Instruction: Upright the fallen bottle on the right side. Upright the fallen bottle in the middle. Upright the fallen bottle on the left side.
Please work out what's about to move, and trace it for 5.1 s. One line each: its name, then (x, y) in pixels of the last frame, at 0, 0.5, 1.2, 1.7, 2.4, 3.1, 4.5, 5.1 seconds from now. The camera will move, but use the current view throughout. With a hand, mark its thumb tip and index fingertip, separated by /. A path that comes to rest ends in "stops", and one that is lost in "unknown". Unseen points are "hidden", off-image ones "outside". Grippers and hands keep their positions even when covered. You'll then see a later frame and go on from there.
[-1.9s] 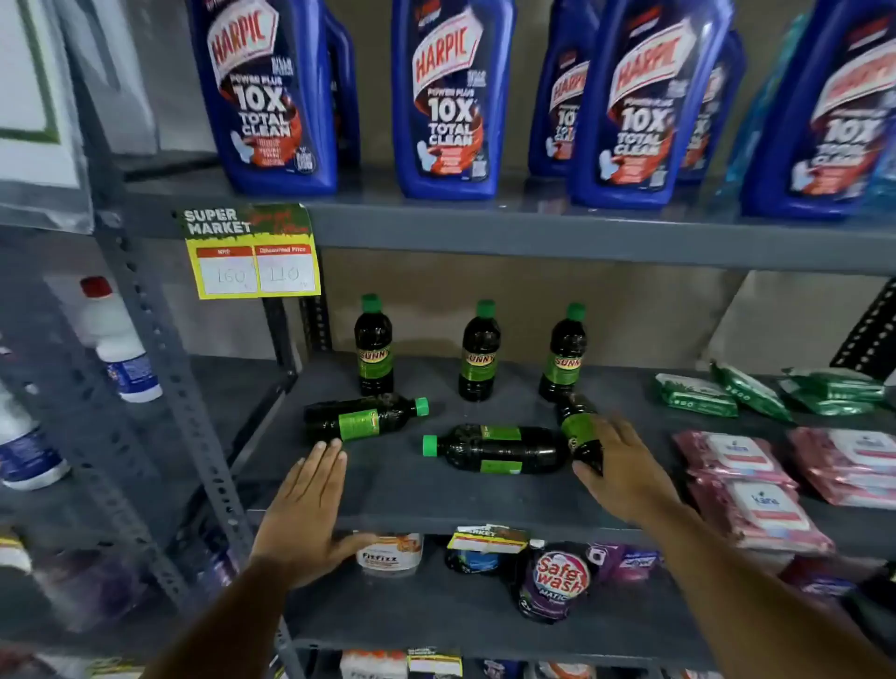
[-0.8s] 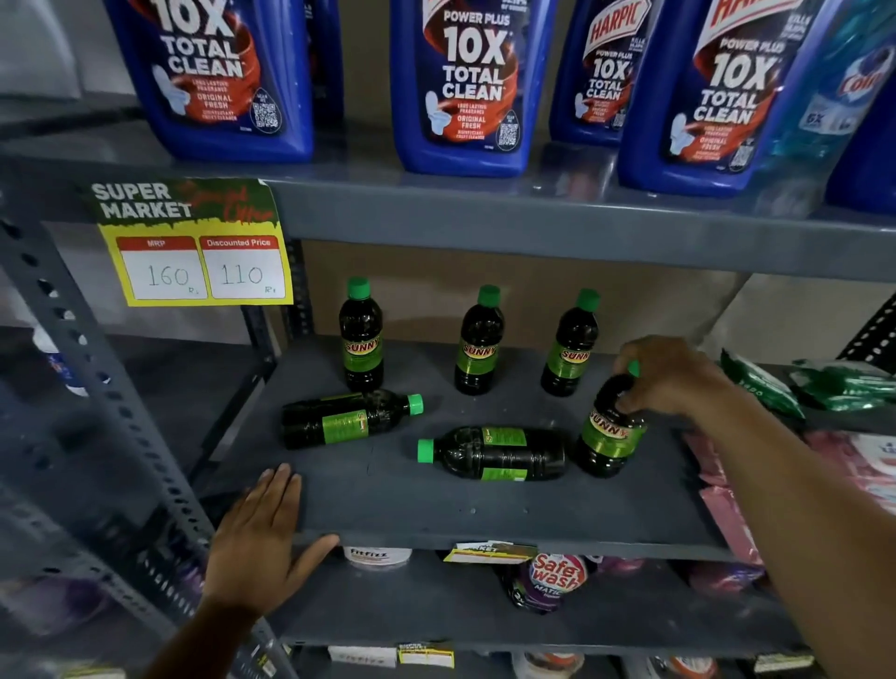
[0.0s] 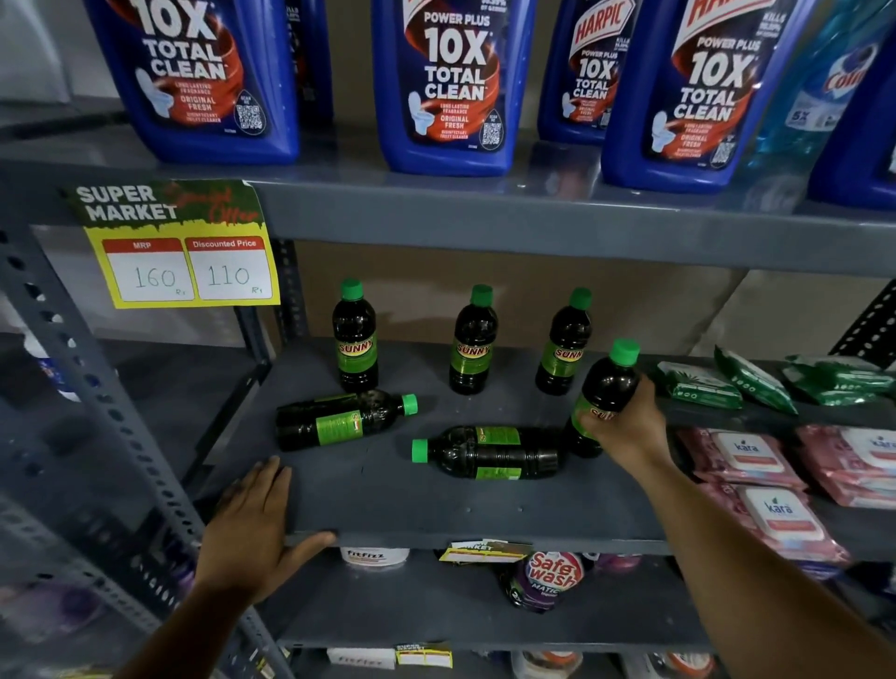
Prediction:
dark Sunny bottle with green cap: (491, 452) (482, 455) (495, 398) (488, 397) stops
dark Sunny bottle with green cap: (342, 419) (342, 419) (342, 419) (342, 419) (342, 419) (342, 419) (297, 389) (323, 394)
left hand: (329, 532)/(278, 486) (333, 534)/(284, 482) (332, 532)/(285, 479) (333, 534)/(285, 479) (335, 534)/(279, 449) (341, 533)/(283, 450) (335, 537)/(271, 449) (337, 536)/(271, 448)
right hand: (583, 414)/(618, 376) (492, 488)/(477, 418) (466, 416)/(496, 383) (459, 430)/(503, 379) (462, 437)/(499, 391) (381, 451)/(394, 396) (271, 361)/(279, 322) (289, 396)/(316, 355)

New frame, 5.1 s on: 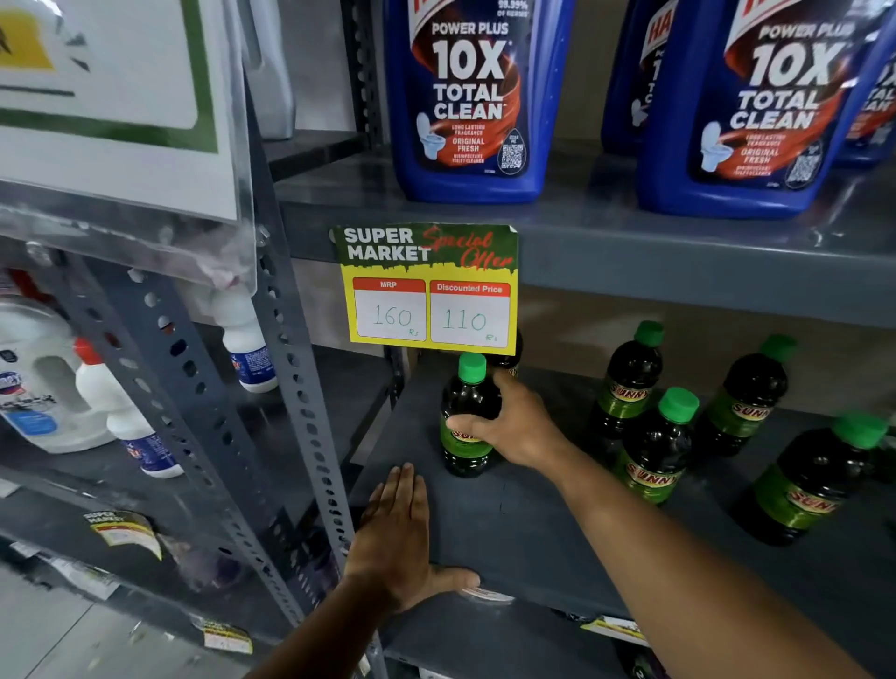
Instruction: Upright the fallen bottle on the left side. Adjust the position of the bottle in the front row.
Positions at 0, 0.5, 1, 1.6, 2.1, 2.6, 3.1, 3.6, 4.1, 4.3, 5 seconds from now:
dark Sunny bottle with green cap: (808, 482) (808, 482) (801, 478) (826, 548) (840, 570) (859, 581) stops
dark Sunny bottle with green cap: (654, 454) (654, 454) (654, 454) (654, 454) (654, 454) (654, 454) (650, 482) (657, 521) stops
dark Sunny bottle with green cap: (469, 419) (473, 417) (473, 417) (473, 417) (473, 417) (473, 417) (473, 417) (473, 417) (473, 417) (476, 414) (498, 470)
left hand: (481, 577)/(415, 466) (477, 578)/(411, 469) (482, 572)/(417, 466) (478, 572)/(417, 467) (481, 572)/(418, 471) (481, 576)/(418, 473) (483, 576)/(420, 467) (485, 577)/(421, 469) (428, 541)/(421, 468) (428, 542)/(418, 468) (444, 519)/(420, 463)
right hand: (447, 421)/(470, 379) (519, 492)/(538, 452) (759, 500)/(845, 469) (766, 591)/(820, 554) (780, 617)/(840, 567) (636, 518)/(712, 452) (618, 541)/(636, 482) (618, 586)/(669, 501) (478, 477)/(508, 414) (459, 464)/(482, 409) (484, 514)/(503, 453)

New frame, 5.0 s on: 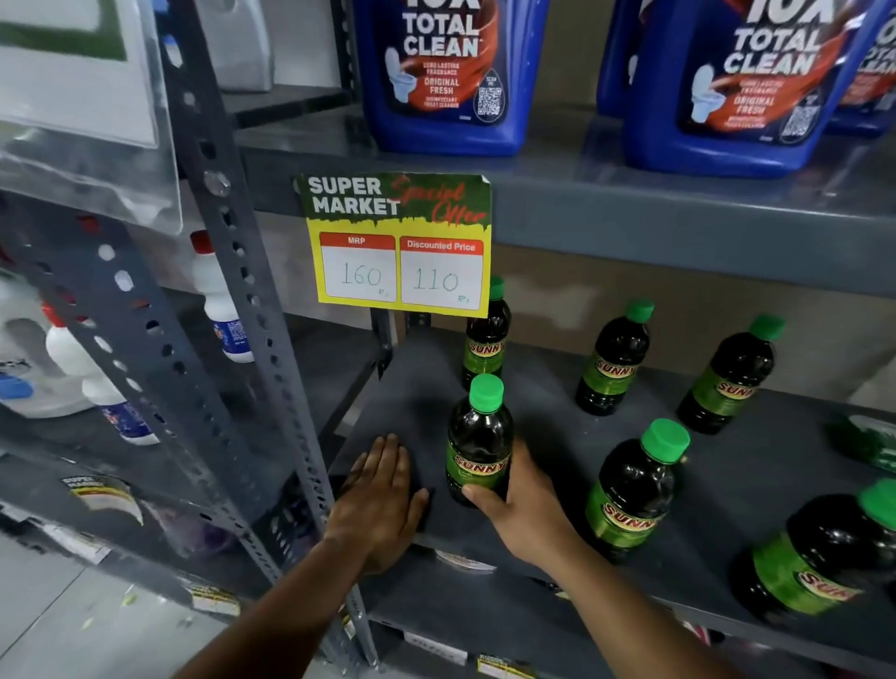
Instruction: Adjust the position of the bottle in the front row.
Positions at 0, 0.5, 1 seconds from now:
right hand: (464, 485)/(485, 426) (462, 494)/(485, 436) (473, 511)/(512, 435)

